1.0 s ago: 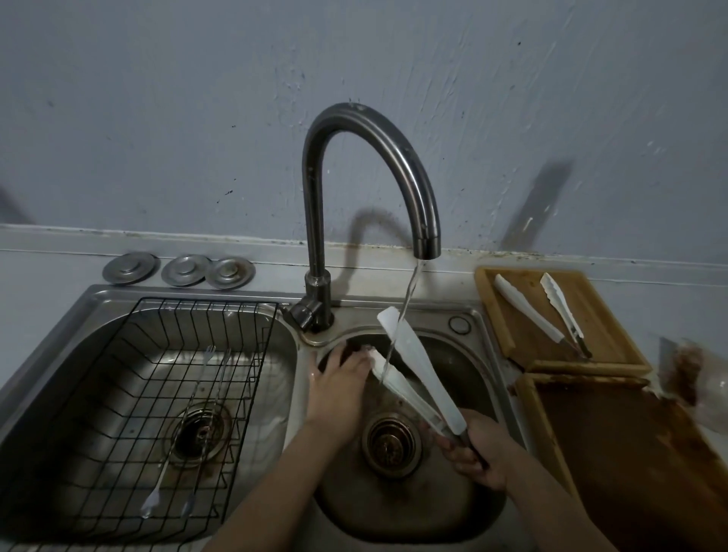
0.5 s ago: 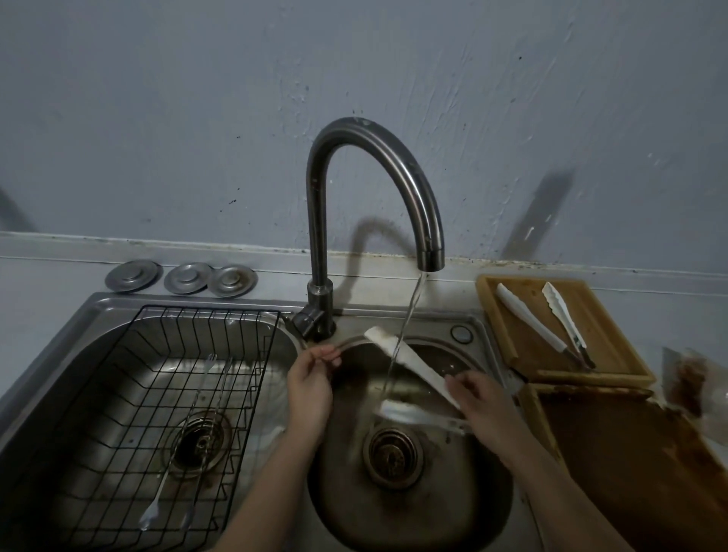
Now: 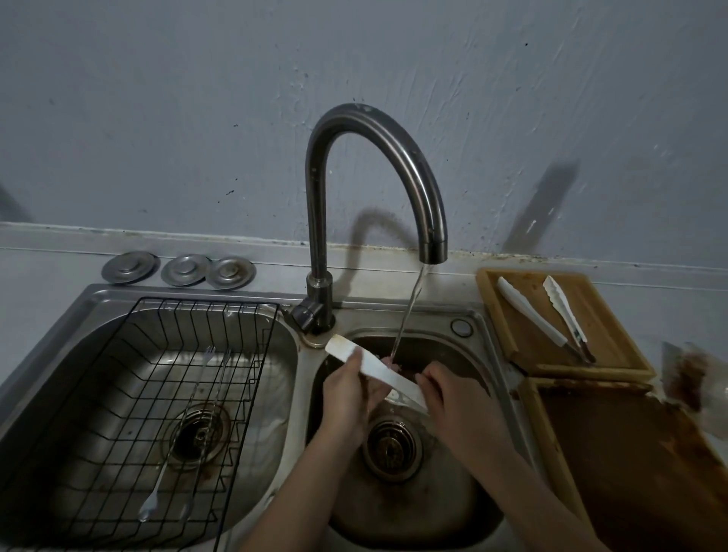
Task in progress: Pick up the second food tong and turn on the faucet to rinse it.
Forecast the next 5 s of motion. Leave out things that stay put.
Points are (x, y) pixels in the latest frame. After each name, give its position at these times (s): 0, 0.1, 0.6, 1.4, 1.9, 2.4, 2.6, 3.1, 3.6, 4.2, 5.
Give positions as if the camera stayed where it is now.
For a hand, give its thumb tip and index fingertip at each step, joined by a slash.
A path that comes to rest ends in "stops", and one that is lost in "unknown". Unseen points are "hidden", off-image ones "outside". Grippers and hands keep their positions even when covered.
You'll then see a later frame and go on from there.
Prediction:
white food tongs: (398, 385) (398, 386) (409, 385) (424, 378) (379, 357) (395, 350) (395, 344) (391, 364) (395, 348) (396, 378) (381, 355)
left hand: (361, 350)/(377, 357) (353, 351)/(376, 361) (352, 346)/(364, 356) (380, 353)/(376, 339) (336, 326)/(342, 322) (303, 324)/(313, 319) (301, 331)/(309, 324) (332, 320)/(341, 318) (357, 322)/(369, 321) (353, 317)/(366, 332) (295, 307)/(290, 306)
right hand: (415, 374)/(418, 386) (415, 374)/(420, 388) (431, 378)/(437, 393) (446, 380)/(458, 413) (373, 352)/(373, 361) (399, 376)/(398, 369) (406, 372)/(420, 332) (404, 383)/(407, 349) (391, 345)/(401, 333) (397, 348)/(393, 396) (384, 356)/(391, 373)

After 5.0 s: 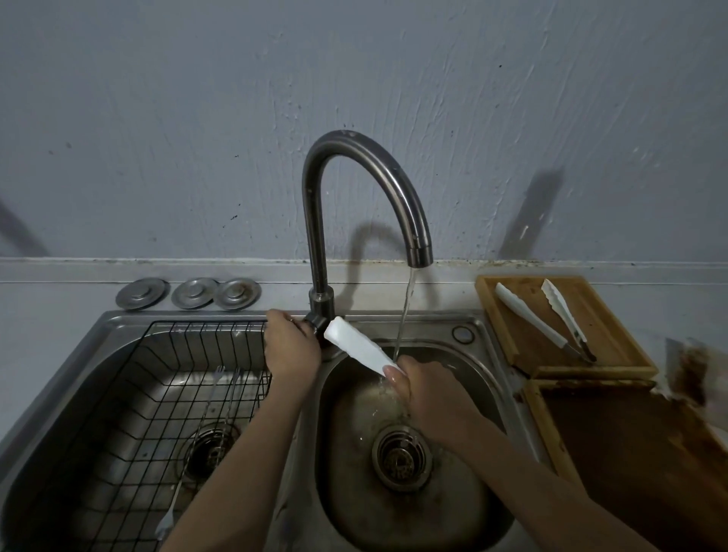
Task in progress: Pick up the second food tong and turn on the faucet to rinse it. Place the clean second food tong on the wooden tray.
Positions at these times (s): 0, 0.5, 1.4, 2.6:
white food tongs: (382, 363) (403, 427) (420, 431) (535, 320)
left hand: (299, 322)/(294, 321) (306, 314)/(291, 312) (309, 332)/(291, 322) (493, 367)/(513, 338)
right hand: (385, 364)/(393, 381) (398, 417)/(412, 404) (414, 444)/(423, 412) (528, 322)/(556, 307)

